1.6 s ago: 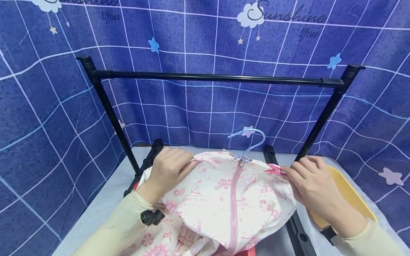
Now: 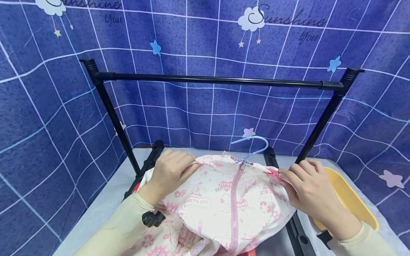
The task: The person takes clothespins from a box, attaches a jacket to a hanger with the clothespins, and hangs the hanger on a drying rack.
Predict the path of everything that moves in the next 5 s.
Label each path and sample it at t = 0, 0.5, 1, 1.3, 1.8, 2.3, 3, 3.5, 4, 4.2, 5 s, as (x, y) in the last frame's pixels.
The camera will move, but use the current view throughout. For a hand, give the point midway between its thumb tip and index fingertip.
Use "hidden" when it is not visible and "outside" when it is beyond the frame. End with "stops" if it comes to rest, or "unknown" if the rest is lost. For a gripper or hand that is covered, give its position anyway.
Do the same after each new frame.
light blue hanger: (243, 161) (243, 161) (243, 160) (244, 160) (243, 160) (243, 161) (244, 161) (244, 161) (245, 158) (244, 156) (243, 152)
pink clothespin: (274, 174) (274, 173) (275, 174) (275, 174) (275, 174) (276, 173) (278, 174) (278, 174) (279, 172) (279, 171) (282, 168)
right hand: (277, 175) (276, 175) (276, 174) (276, 175) (278, 175) (282, 173) (280, 177) (280, 179) (283, 178) (285, 178) (290, 175)

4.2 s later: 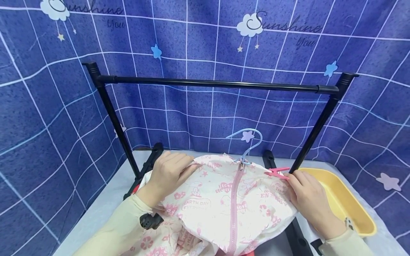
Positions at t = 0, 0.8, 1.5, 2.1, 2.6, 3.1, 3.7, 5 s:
light blue hanger: (243, 158) (242, 153) (242, 152) (243, 153) (244, 155) (246, 160) (245, 164) (245, 167)
left hand: (191, 164) (185, 167) (173, 172) (167, 176) (165, 178) (164, 178) stops
right hand: (283, 179) (288, 177) (289, 176) (289, 178) (288, 179) (285, 182) (284, 182) (301, 173)

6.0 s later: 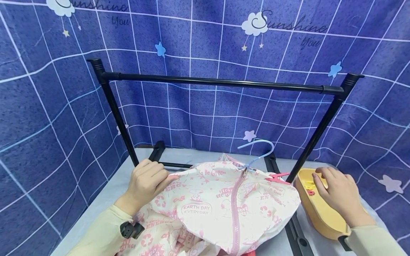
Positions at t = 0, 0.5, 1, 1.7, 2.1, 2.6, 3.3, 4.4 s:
right hand: (312, 174) (315, 175) (315, 177) (314, 179) (313, 181) (313, 184) (313, 188) (305, 191)

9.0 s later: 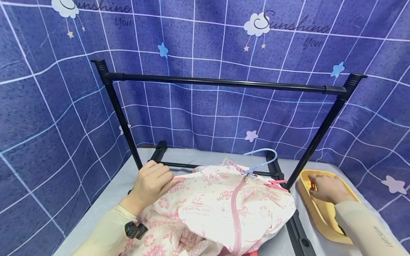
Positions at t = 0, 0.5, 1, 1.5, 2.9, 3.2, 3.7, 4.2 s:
dark pink clothespin: (313, 186) hidden hidden hidden (317, 183) (319, 180) (322, 176) (326, 173)
right hand: (308, 189) (311, 188) (312, 185) (313, 185) (314, 182) (314, 179) (318, 176) (323, 177)

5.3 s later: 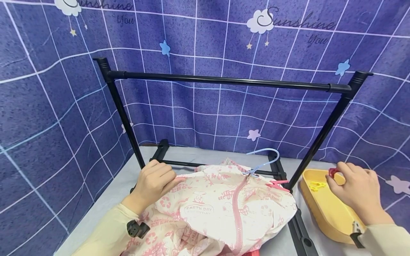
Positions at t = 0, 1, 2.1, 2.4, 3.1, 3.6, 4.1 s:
dark pink clothespin: (333, 172) (325, 171) (316, 173) (313, 173) (303, 177) (298, 178) (290, 181)
right hand: (330, 175) (323, 174) (315, 175) (312, 176) (302, 180) (297, 182) (289, 186)

